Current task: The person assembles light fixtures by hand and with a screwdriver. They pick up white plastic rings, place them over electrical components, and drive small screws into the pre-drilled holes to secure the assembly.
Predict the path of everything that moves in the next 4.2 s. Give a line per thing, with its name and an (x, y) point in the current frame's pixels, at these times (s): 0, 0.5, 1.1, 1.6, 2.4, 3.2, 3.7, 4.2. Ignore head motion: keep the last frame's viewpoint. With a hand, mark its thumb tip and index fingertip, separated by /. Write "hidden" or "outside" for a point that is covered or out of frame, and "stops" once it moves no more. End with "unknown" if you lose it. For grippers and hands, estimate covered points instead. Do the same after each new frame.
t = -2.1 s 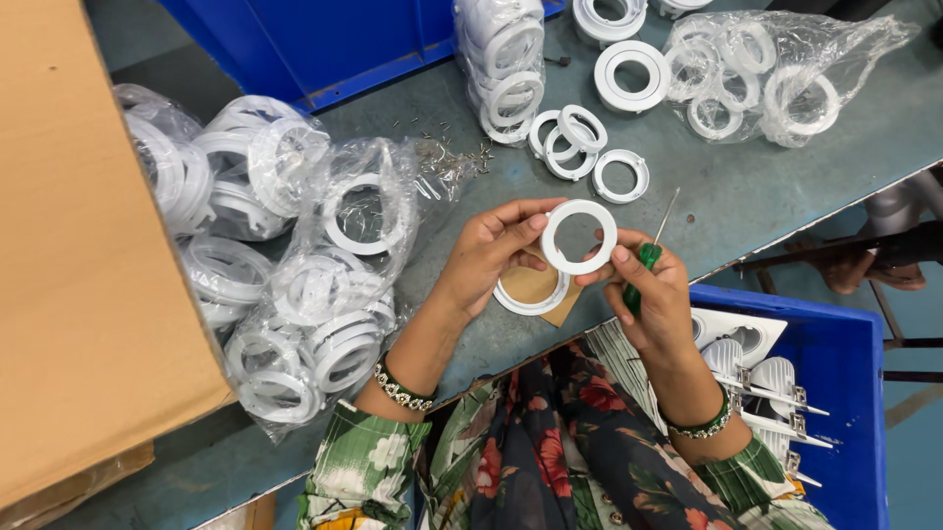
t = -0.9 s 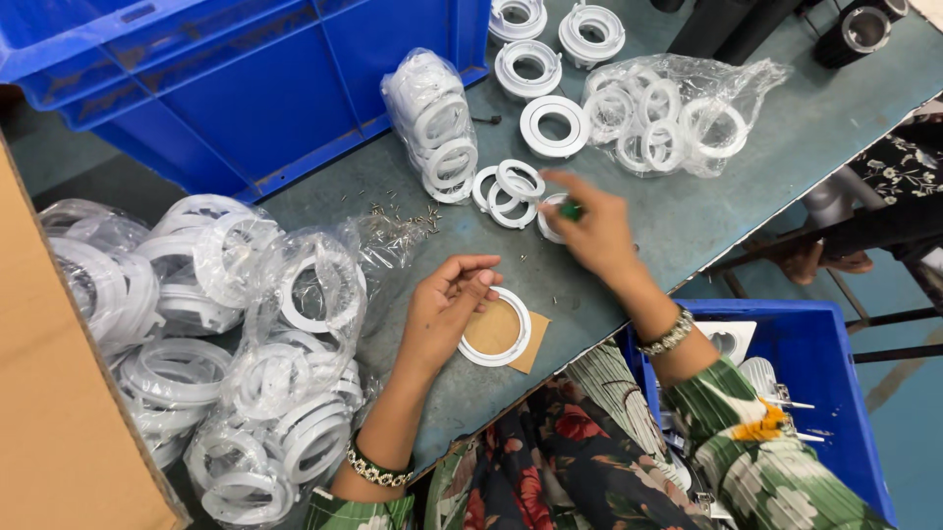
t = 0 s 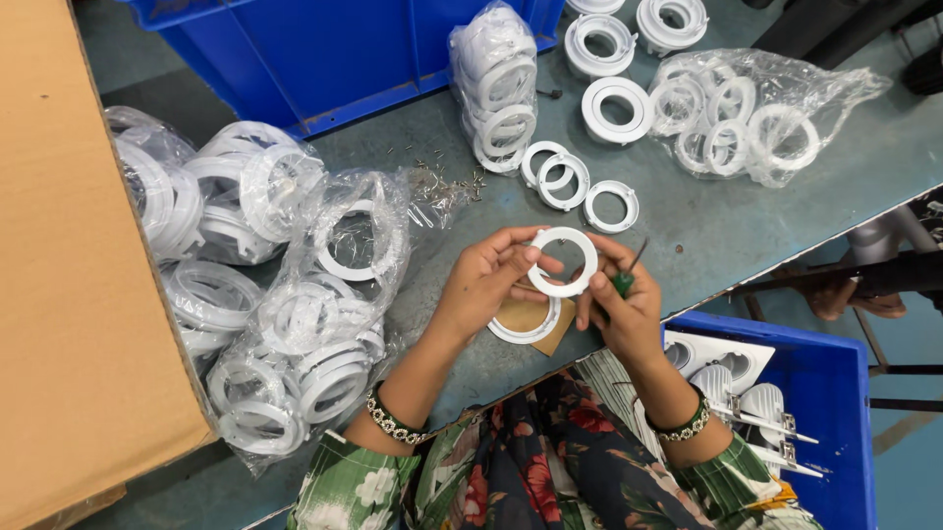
green-handled screwdriver: (623, 280) (603, 291) (640, 277) stops
small white plastic ring: (561, 261) (540, 282) (573, 275) (569, 267) (567, 258) (532, 301) (537, 296) (543, 300)
left hand: (533, 248)/(549, 233) (566, 272)/(537, 242) (559, 283)/(564, 234) (536, 248)/(551, 239) (537, 255)/(547, 235) (515, 334)/(544, 324) (524, 302)/(539, 288) (475, 214)/(466, 199)
right hand: (596, 277)/(590, 238) (572, 294)/(574, 249) (610, 270)/(596, 248) (611, 274)/(607, 252) (604, 268)/(598, 240) (626, 268)/(606, 246) (620, 273)/(602, 250) (648, 285)/(605, 249)

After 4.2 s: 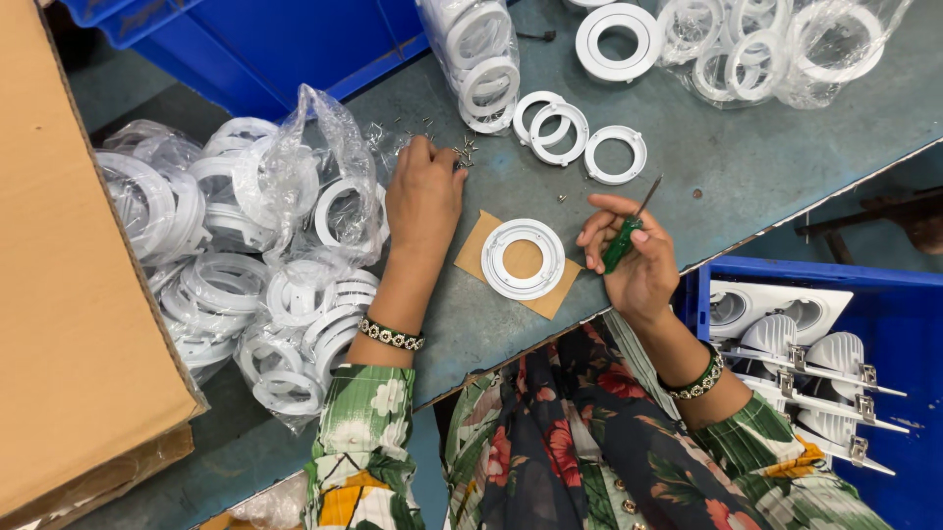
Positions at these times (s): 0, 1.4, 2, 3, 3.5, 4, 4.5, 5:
green-handled screwdriver: (631, 228) (734, 211) (732, 218) (737, 217) (735, 221) (736, 227) (738, 230) (729, 224)
left hand: (464, 177)/(453, 163) (590, 216)/(581, 188) (578, 203)/(578, 188) (634, 245)/(635, 233) (596, 251)/(598, 246) (572, 196)/(572, 188) (564, 210)/(566, 198) (582, 207)/(588, 189)
right hand: (641, 232)/(597, 199) (754, 211)/(709, 178) (745, 218)/(703, 189) (751, 218)/(711, 189) (750, 221)/(710, 193) (751, 226)/(710, 195) (752, 228)/(713, 197) (744, 225)/(704, 197)

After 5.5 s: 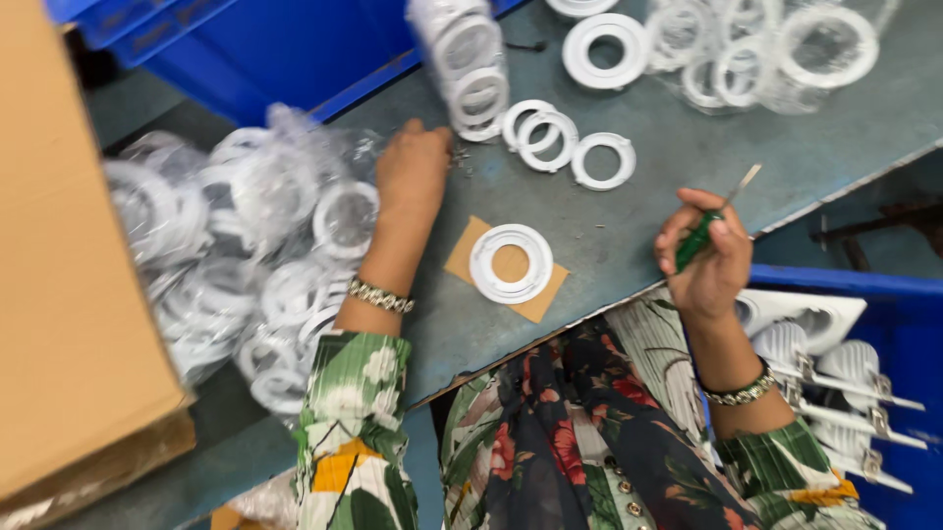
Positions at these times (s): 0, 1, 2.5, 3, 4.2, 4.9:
green-handled screwdriver: (709, 222) (639, 217) (601, 267) (622, 291) (623, 301) (619, 302)
large white outer ring: (510, 264) (510, 264) (510, 264) (520, 258) (532, 261) (531, 260)
small metal screw: hidden (556, 253) (550, 249) (574, 269) (580, 281) (578, 284)
left hand: (446, 153)/(444, 144) (560, 241)/(571, 232) (538, 250)/(544, 244) (531, 276)/(524, 242) (531, 275)/(525, 256) (532, 274)/(526, 242)
right hand: (724, 224)/(686, 196) (643, 232)/(636, 203) (603, 275)/(609, 259) (620, 301)/(628, 281) (624, 310)/(631, 289) (621, 308)/(628, 289)

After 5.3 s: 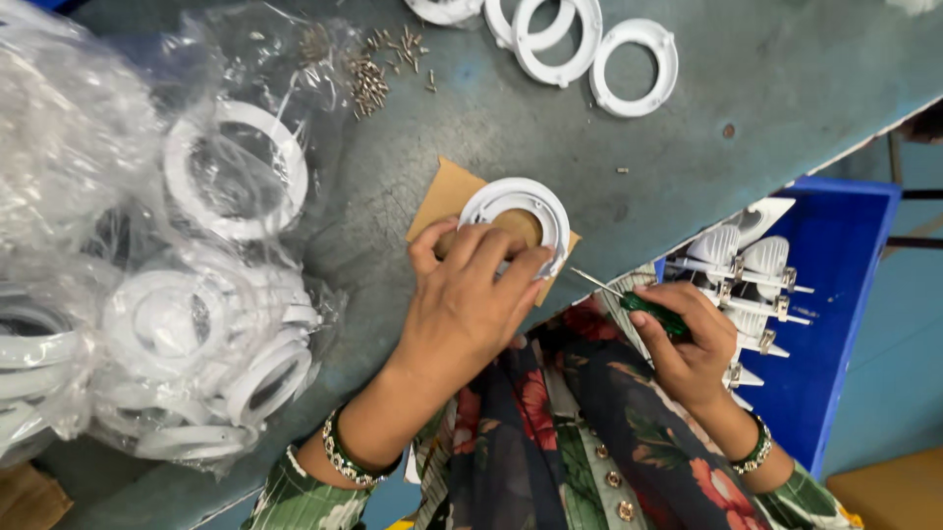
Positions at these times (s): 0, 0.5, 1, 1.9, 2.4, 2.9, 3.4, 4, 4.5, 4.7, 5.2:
green-handled screwdriver: (628, 300) (618, 295) (618, 292) (620, 305) (617, 316) (612, 317) (602, 324) (603, 329) (626, 333) (642, 327) (644, 334)
small white plastic ring: (514, 231) (525, 230) (524, 232) (522, 244) (527, 245) (527, 245) (526, 246) (537, 247) (546, 257) (541, 272) (544, 268)
large white outer ring: (514, 233) (524, 230) (523, 232) (524, 244) (528, 245) (528, 244) (527, 245) (536, 246) (538, 253) (529, 264) (530, 261)
small brown cardboard piece: (494, 231) (494, 231) (494, 231) (494, 231) (494, 231) (494, 231) (494, 231) (494, 231) (497, 245) (514, 262) (506, 254)
left hand: (544, 285)/(549, 253) (550, 287)/(559, 255) (549, 288)/(557, 258) (522, 295)/(548, 271) (527, 294)/(553, 275) (527, 292)/(555, 275) (526, 290)/(554, 276) (536, 291)/(558, 279) (557, 313)/(560, 287) (486, 293)/(514, 269) (632, 205)/(638, 189)
right hand: (631, 311)/(644, 292) (620, 303)/(633, 284) (623, 301)/(630, 284) (625, 306)/(637, 294) (623, 314)/(623, 307) (622, 319)/(615, 316) (603, 333)/(600, 319) (617, 310)/(589, 334) (632, 339)/(613, 327) (650, 332)/(629, 318) (652, 339)/(633, 319)

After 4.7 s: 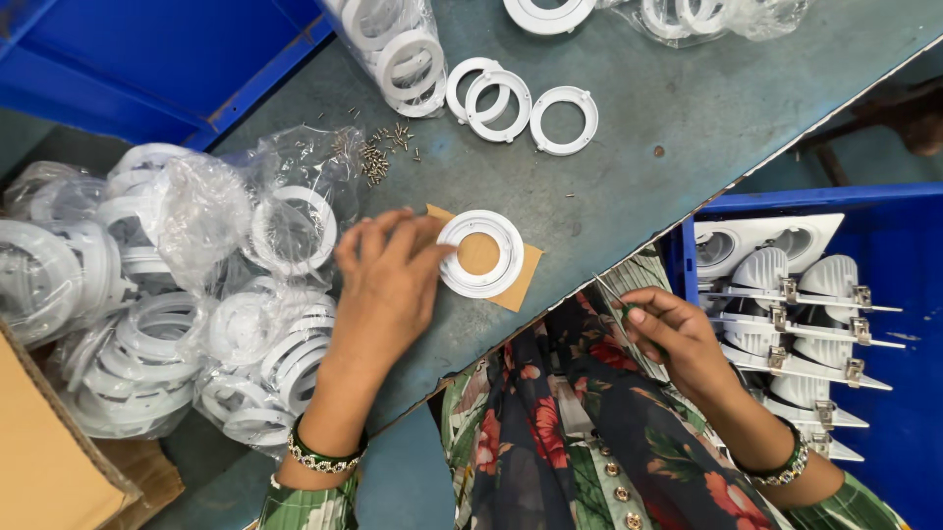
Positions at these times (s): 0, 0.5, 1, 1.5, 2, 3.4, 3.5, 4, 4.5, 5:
green-handled screwdriver: (628, 312) (630, 318) (642, 272) (620, 263) (622, 264) (600, 277) (599, 283) (571, 303) (573, 300) (575, 297)
small metal screw: (570, 194) (570, 194) (584, 258) (558, 258) (561, 259) (544, 269) (543, 274) (524, 281) stops
left hand: (439, 273)/(454, 251) (559, 199)/(556, 185) (560, 250)/(559, 235) (546, 265)/(545, 225) (548, 264)/(546, 223) (514, 279)/(496, 243) (500, 285)/(494, 253) (495, 290)/(484, 267) (498, 289)/(487, 267) (508, 296)/(495, 277)
right hand: (633, 315)/(617, 307) (636, 321)/(621, 308) (634, 285)/(649, 259) (618, 269)/(633, 253) (618, 271)/(635, 256) (597, 287)/(613, 269) (595, 293)/(609, 275) (565, 312)/(581, 292) unknown

